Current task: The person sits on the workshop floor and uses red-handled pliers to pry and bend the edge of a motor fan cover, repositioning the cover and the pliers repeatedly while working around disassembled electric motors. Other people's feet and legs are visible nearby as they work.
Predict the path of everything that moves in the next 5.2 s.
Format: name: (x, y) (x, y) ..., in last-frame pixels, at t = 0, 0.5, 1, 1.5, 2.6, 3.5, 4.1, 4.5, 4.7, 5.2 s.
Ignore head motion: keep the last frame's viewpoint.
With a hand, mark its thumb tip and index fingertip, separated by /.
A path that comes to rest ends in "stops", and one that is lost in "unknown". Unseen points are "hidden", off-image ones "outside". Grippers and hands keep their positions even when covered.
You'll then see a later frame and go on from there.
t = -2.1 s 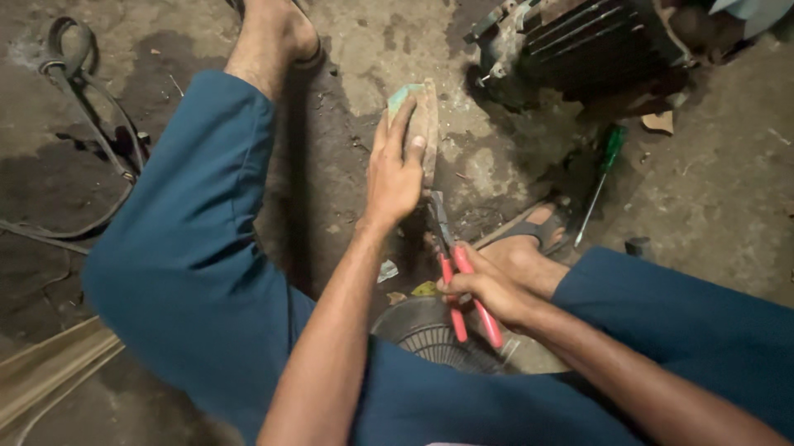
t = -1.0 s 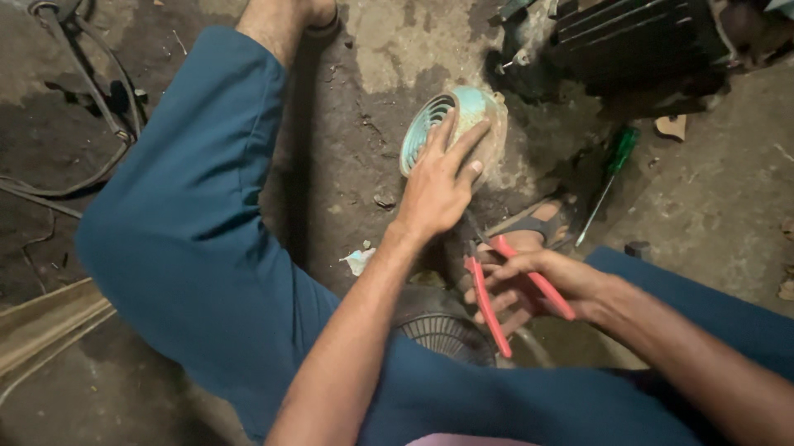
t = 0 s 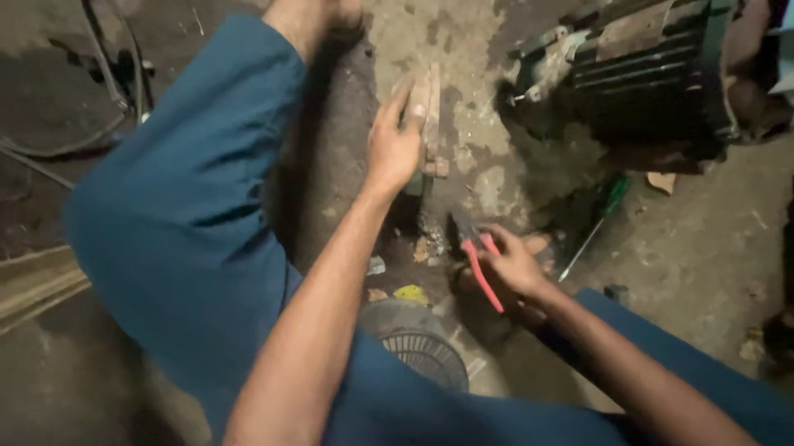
teal metal motor fan cover: (419, 124) (420, 120) (450, 145) (458, 154) (462, 164) (442, 125) (438, 148) (440, 162) (440, 162) (421, 146)
red-handled pliers: (476, 251) (478, 205) (521, 211) (508, 219) (496, 214) (512, 222) (493, 287) (494, 288) (494, 287) (477, 261)
left hand: (421, 111)/(409, 78) (420, 118)/(410, 84) (448, 151)/(456, 112) (464, 166)/(478, 128) (473, 186)/(479, 136) (449, 116)/(422, 88) (448, 168)/(419, 127) (454, 188)/(424, 143) (453, 193)/(422, 148) (429, 157)/(398, 126)
right hand: (482, 252)/(479, 226) (478, 220)/(472, 208) (549, 247)/(529, 201) (556, 258)/(518, 214) (537, 249)/(522, 223) (504, 279)/(515, 248) (505, 289)/(473, 289) (507, 274)/(480, 289) (506, 269)/(481, 289) (464, 301)/(469, 299)

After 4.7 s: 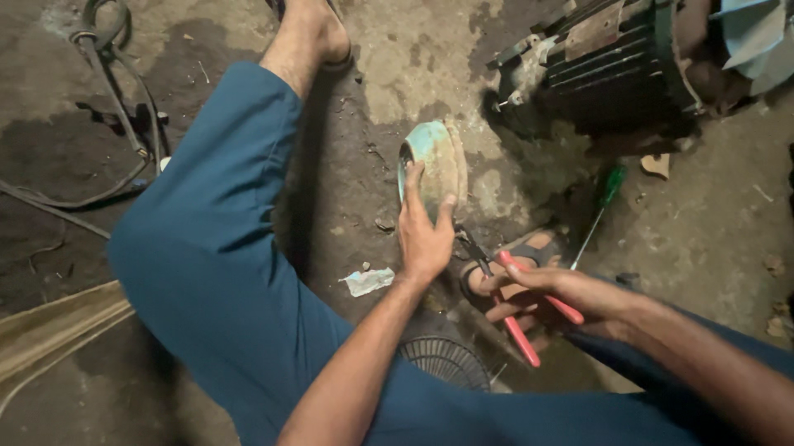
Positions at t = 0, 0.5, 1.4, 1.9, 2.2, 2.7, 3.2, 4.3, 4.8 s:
teal metal motor fan cover: (434, 171) (416, 158) (427, 156) (431, 181) (442, 193) (427, 158) (432, 176) (439, 196) (441, 200)
red-handled pliers: (500, 282) (482, 261) (489, 282) (492, 300) (495, 295) (493, 290) (500, 308) (497, 277) (494, 278)
left hand: (450, 198)/(416, 160) (424, 168)/(392, 142) (431, 169)/(400, 134) (444, 219)/(409, 175) (456, 238)/(429, 188) (441, 187)/(409, 148) (444, 211)/(417, 166) (449, 242)/(432, 194) (451, 243)/(437, 199)
right hand: (508, 263)/(489, 287) (473, 300)/(478, 299) (488, 293)/(473, 280) (496, 290)/(478, 301) (488, 273)/(481, 298) (488, 328)/(485, 314) (499, 319)/(487, 320) (481, 248)/(474, 284) (500, 273)/(489, 287)

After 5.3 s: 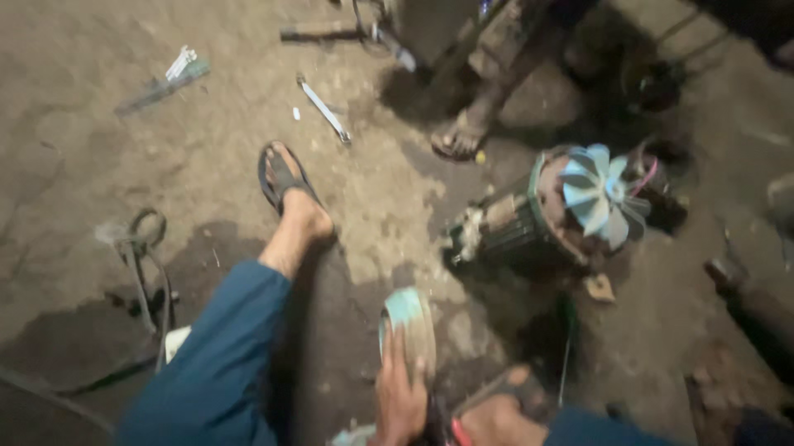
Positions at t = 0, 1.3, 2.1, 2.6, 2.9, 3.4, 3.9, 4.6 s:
teal metal motor fan cover: (408, 334) (406, 314) (412, 328) (379, 300) (384, 302) (410, 328) (414, 336) (395, 314)
red-handled pliers: (459, 430) (468, 425) (463, 436) (417, 375) (454, 420) (468, 434) (463, 422) (442, 437)
left hand: (419, 359)/(396, 324) (418, 323)/(405, 290) (427, 349)/(415, 315) (370, 288)/(359, 274) (383, 296)/(369, 277) (425, 351)/(418, 313) (430, 366)/(427, 328) (400, 317)/(386, 290)
right hand: outside/(453, 436) (469, 418)/(445, 436) outside (419, 395)/(416, 372) (451, 435)/(441, 431) (465, 416)/outside (454, 402)/(457, 442) outside

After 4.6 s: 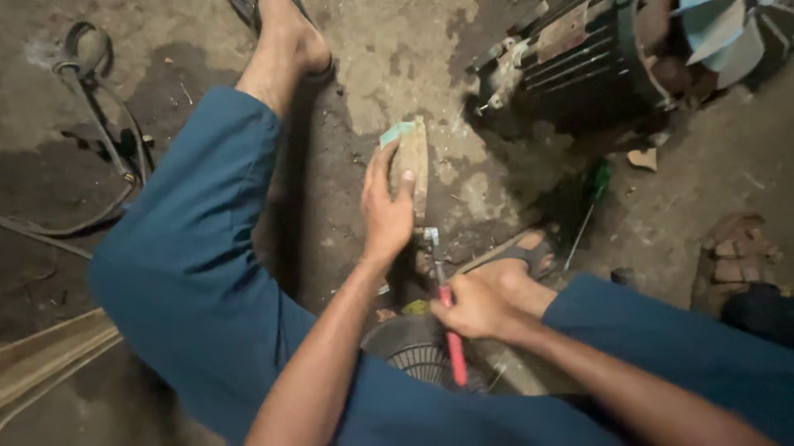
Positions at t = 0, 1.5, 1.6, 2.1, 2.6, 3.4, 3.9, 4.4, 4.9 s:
teal metal motor fan cover: (403, 171) (392, 155) (391, 155) (399, 169) (432, 175) (430, 171) (428, 162) stops
red-handled pliers: (445, 295) (460, 221) stops
left hand: (409, 175)/(393, 142) (388, 150)/(378, 125) (384, 150)/(374, 125) (399, 161)/(392, 135) (429, 182)/(429, 147) (422, 178)/(422, 145) (428, 166)/(419, 132) stops
right hand: (437, 303)/(454, 307) (403, 198)/(392, 217) (403, 200)/(390, 213) (404, 221)/(403, 244) (417, 244)/(416, 252) (418, 242)/(419, 232) (425, 234)/(429, 223) (428, 230)/(435, 218) (439, 219)/(434, 233)

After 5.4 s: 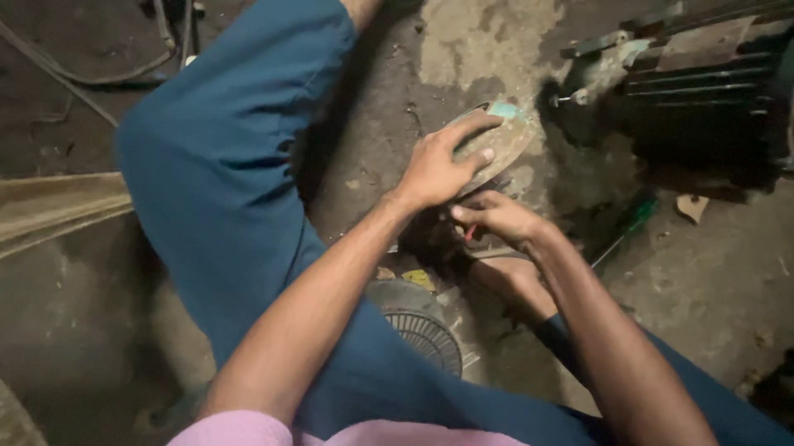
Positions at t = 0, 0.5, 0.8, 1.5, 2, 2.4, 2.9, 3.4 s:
teal metal motor fan cover: (488, 149) (486, 145) (483, 142) (471, 144) (462, 134) (466, 146) (484, 158) (490, 151)
left hand: (486, 157)/(495, 118) (483, 151)/(487, 112) (484, 144)/(488, 109) (476, 144)/(476, 109) (464, 130)/(463, 98) (475, 142)/(478, 108) (484, 161)/(496, 131) (491, 150)/(502, 120)
right hand: (451, 214)/(454, 227) (444, 222)/(458, 211) (445, 216)/(448, 206) (435, 219)/(447, 210) (435, 210)/(445, 208) (428, 212)/(435, 210) (427, 213)/(415, 221) (427, 206)/(424, 217)

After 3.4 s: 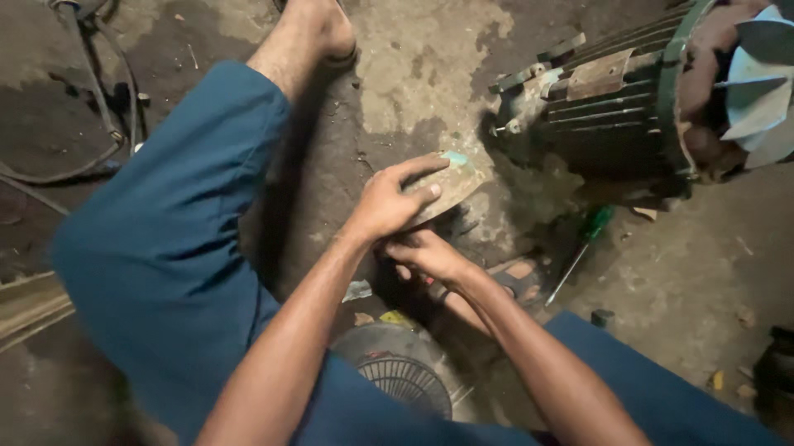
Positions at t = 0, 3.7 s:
teal metal motor fan cover: (438, 188) (418, 194)
left hand: (436, 190)/(442, 160) (403, 198)/(413, 171)

